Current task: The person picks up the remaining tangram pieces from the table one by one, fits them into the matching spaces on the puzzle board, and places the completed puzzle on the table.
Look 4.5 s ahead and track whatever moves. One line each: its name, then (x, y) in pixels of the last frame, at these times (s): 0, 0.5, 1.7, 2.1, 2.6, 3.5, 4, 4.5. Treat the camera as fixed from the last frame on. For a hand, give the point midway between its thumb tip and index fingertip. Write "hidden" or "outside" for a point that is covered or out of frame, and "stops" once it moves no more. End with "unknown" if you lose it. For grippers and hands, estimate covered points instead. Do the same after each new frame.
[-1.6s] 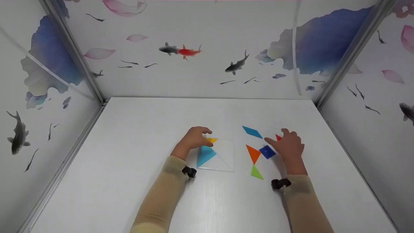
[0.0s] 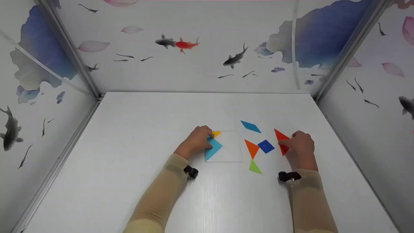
large red triangle tangram piece: (283, 142) (283, 142) (286, 141) (288, 139) (285, 133) (260, 135) (254, 138) (244, 140)
right hand: (290, 140) (290, 142) (291, 141) (298, 136) (296, 128) (267, 128) (261, 131) (251, 132)

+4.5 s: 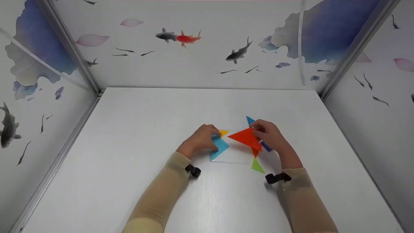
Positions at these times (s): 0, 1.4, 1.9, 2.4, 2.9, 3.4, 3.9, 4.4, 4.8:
large red triangle tangram piece: (246, 138) (235, 148) (232, 152) (233, 153) (231, 154) stops
right hand: (254, 130) (239, 140) (236, 144) (236, 145) (235, 146) (234, 148) stops

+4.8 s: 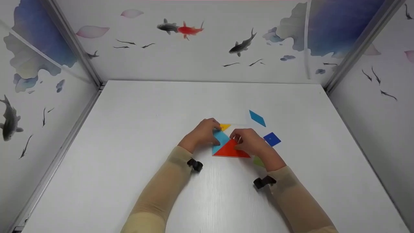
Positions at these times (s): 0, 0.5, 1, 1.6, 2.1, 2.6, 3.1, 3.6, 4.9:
right hand: (235, 144) (235, 145) (235, 144) (235, 144) (235, 144) (235, 143) (235, 143) (235, 143) (258, 130)

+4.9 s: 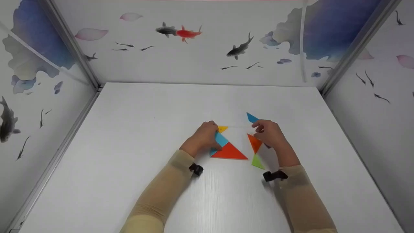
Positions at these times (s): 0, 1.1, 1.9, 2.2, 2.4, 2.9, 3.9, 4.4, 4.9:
right hand: (255, 132) (260, 126) (260, 120) (262, 121) (260, 122) (255, 123) (260, 129) (259, 131) (260, 132)

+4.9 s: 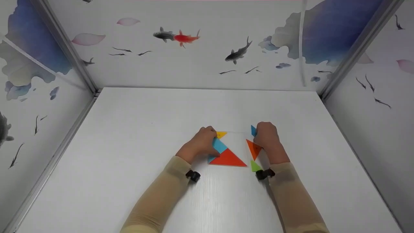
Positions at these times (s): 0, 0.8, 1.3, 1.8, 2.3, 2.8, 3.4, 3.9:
blue parallelogram tangram piece: (255, 132) (260, 129) (255, 125) (252, 126) (247, 128) (246, 137) (243, 143) (243, 146)
right hand: (259, 138) (265, 128) (261, 125) (257, 127) (252, 129) (251, 139) (248, 144) (248, 148)

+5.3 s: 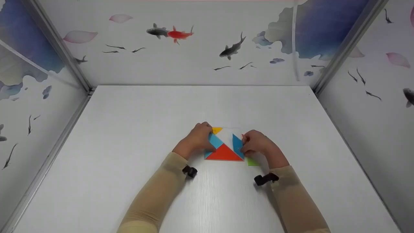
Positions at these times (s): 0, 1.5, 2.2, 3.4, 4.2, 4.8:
right hand: (245, 149) (245, 149) (246, 150) (258, 136) (268, 140) (268, 144)

